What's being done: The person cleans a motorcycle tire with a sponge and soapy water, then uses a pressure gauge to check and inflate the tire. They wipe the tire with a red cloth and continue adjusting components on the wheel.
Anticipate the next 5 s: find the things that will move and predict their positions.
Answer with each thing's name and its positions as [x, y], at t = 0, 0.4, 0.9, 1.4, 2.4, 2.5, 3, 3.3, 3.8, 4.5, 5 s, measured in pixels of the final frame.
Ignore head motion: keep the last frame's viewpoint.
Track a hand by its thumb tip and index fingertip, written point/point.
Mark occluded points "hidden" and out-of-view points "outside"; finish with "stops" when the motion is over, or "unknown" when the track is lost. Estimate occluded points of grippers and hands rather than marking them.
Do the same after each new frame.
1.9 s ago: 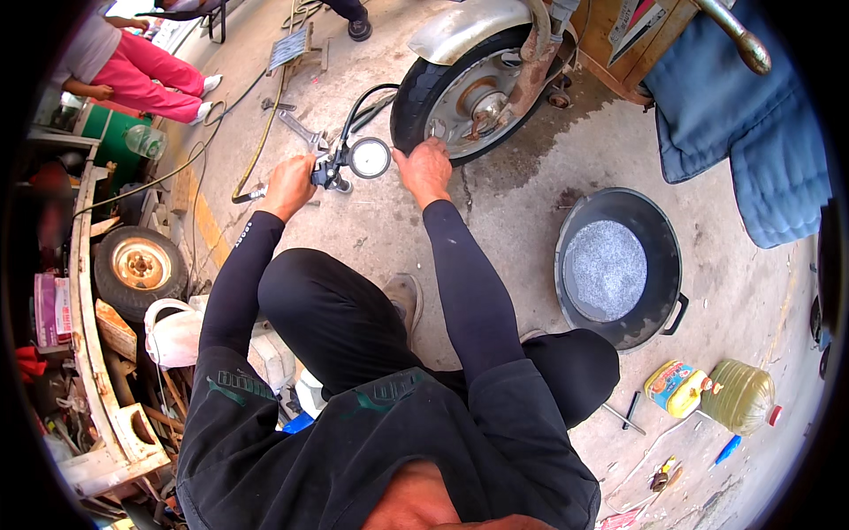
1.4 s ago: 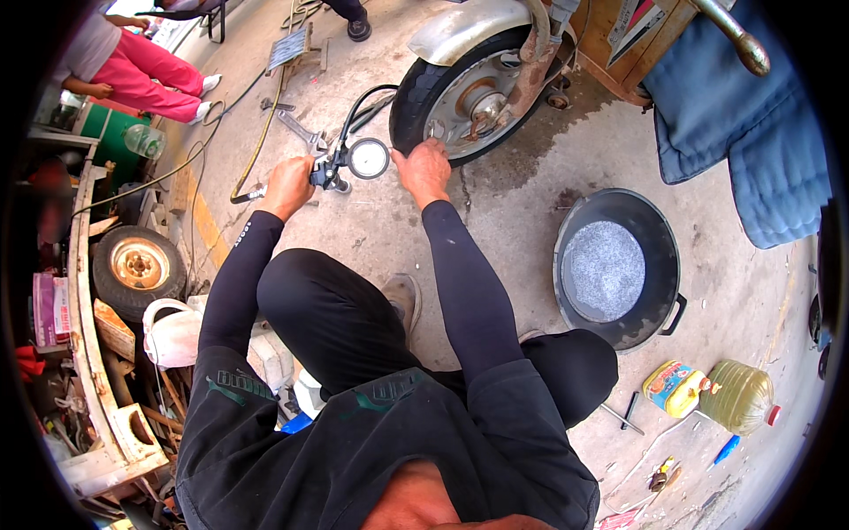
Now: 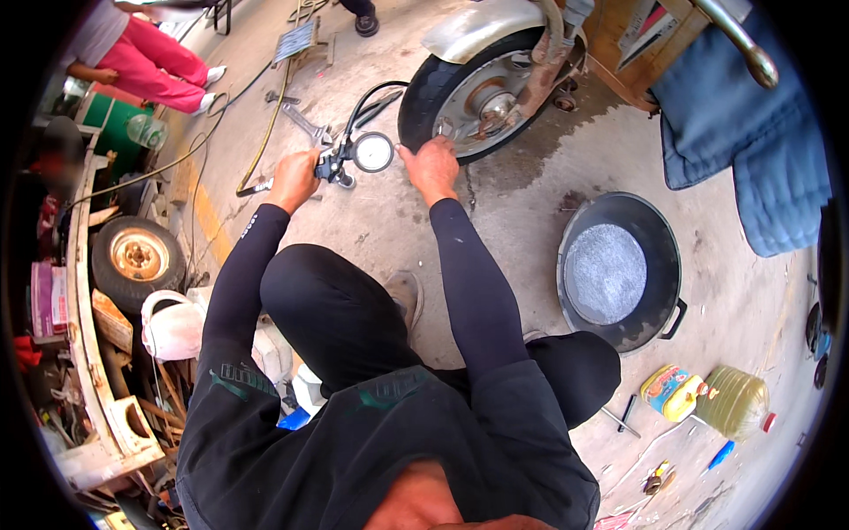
left hand: [314, 170]/[314, 165] [316, 164]/[316, 153] [311, 168]/[313, 161] [310, 167]/[313, 161] [311, 166]/[313, 161] [309, 168]/[312, 161] [316, 164]/[318, 149] [319, 166]/[318, 156] [340, 179]/[329, 140] [336, 169]/[320, 175] [333, 186]/[318, 169]

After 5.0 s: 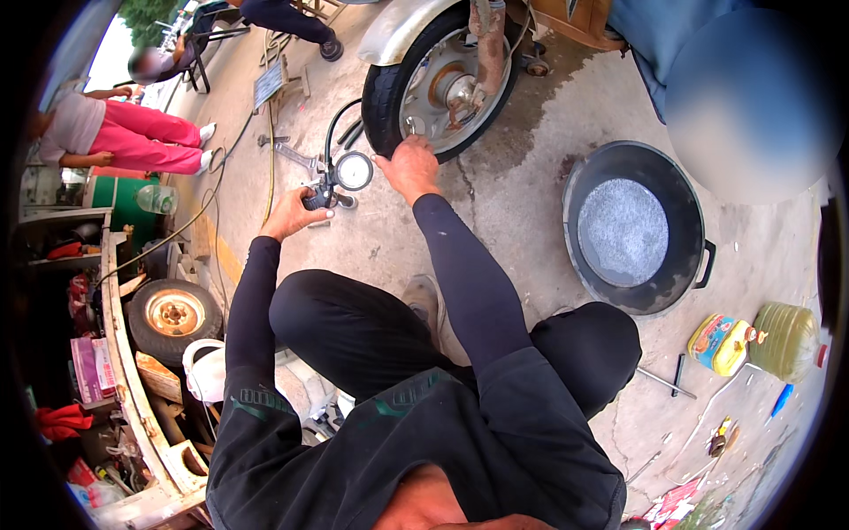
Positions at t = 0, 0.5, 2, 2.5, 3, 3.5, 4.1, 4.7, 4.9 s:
tire inflator with pressure gauge and hose: [338, 175] [336, 178] [304, 179] stops
left hand: [329, 212]/[313, 200] [322, 200]/[311, 207] [331, 191]/[323, 200] [331, 191]/[323, 199] [331, 192]/[320, 201] [330, 194]/[320, 200] [330, 194]/[323, 201] [332, 195]/[324, 200] [334, 202]/[329, 193]

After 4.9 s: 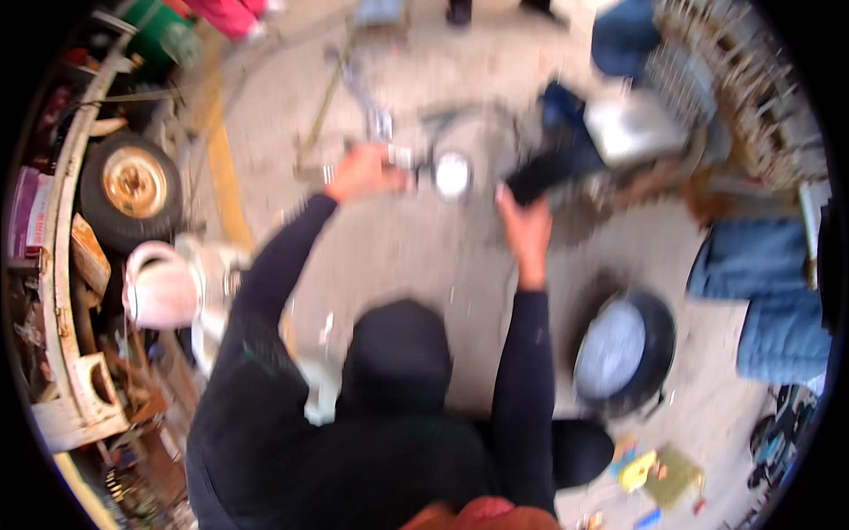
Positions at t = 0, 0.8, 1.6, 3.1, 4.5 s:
tire inflator with pressure gauge and hose: [436, 172] [431, 202] [429, 204] [258, 244] [258, 244]
motorcycle front wheel with black tire: [584, 159] [580, 186] [573, 180] [582, 177] [568, 168]
left hand: [406, 185]/[399, 168] [407, 200]/[416, 181] [496, 146]/[487, 140] [545, 178]/[528, 124] [453, 232]/[452, 216]
right hand: [498, 191]/[524, 185] [514, 220]/[543, 207] [522, 207]/[547, 201] [587, 158]/[592, 166] [688, 137]/[696, 149]

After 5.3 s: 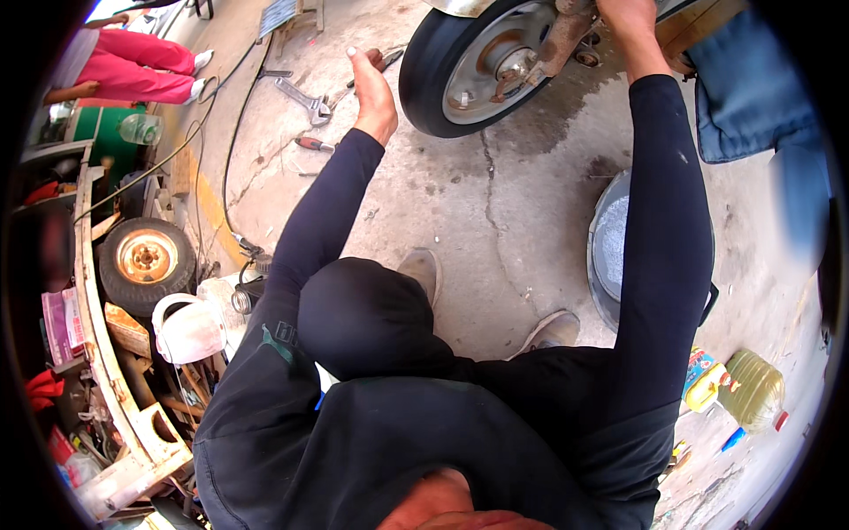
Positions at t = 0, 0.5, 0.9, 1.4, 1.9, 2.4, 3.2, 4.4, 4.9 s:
motorcycle front wheel with black tire: [484, 64] [479, 65] [482, 71] [494, 62] [489, 70] [501, 70] [488, 66] stops
left hand: [348, 52]/[378, 52] [368, 89]/[399, 69] [360, 50]/[391, 34] [439, 78]/[415, 30] [490, 144]/[454, 91] [487, 154]/[479, 134] outside outside outside

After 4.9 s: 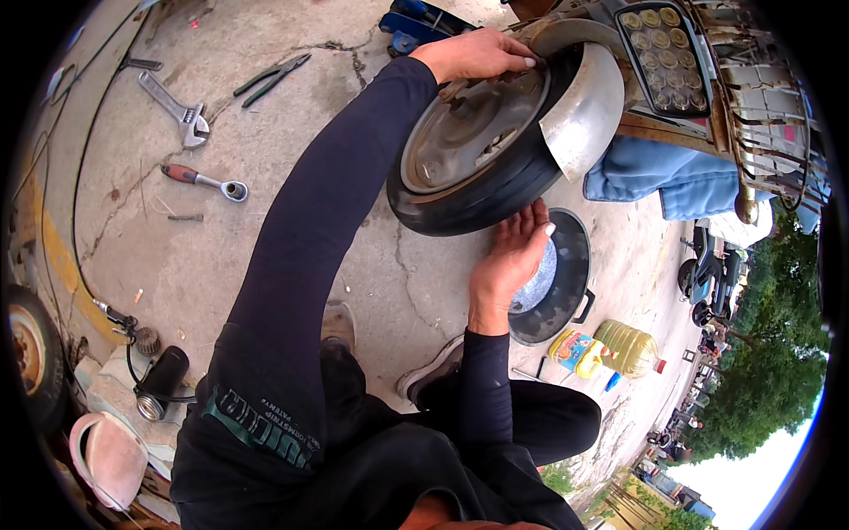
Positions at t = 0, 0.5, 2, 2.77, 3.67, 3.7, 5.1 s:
left hand: [534, 65]/[537, 66] [533, 65]/[537, 65] [530, 66]/[537, 65] [529, 73]/[538, 72] [485, 6]/[491, 33] [488, 6]/[492, 34] [520, 23]/[531, 41]
right hand: [548, 221]/[536, 197] [499, 164]/[528, 167] [399, 261]/[405, 248] [409, 247]/[414, 237] [435, 260]/[438, 247] [437, 261]/[439, 247] [481, 250]/[503, 227]

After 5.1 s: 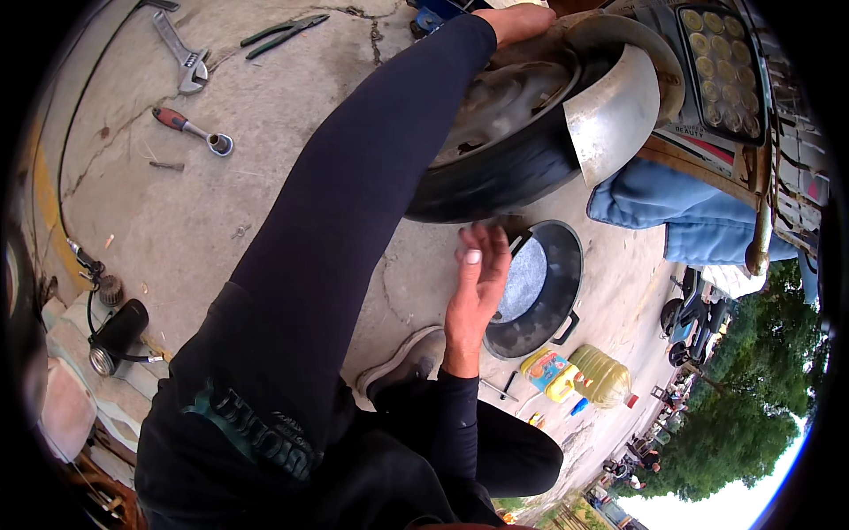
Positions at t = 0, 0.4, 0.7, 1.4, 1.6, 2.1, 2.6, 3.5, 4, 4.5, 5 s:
left hand: [556, 19]/[564, 40] [547, 22]/[552, 27] [560, 25]/[565, 25] [549, 26]/[555, 32] [545, 23]/[551, 30] [544, 21]/[546, 29] [543, 28]/[545, 33] [533, 28]/[529, 34] [520, 19]/[517, 25] [284, 55]/[278, 49] [180, 178]/[179, 162]
right hand: [469, 250]/[497, 228] [495, 157]/[537, 161] [362, 245]/[394, 234] [395, 244]/[406, 234] [390, 246]/[402, 235] [391, 247]/[403, 236] [392, 248]/[402, 235] [388, 239]/[399, 227] [388, 237]/[396, 227] [317, 259]/[325, 236] [407, 313]/[412, 289]

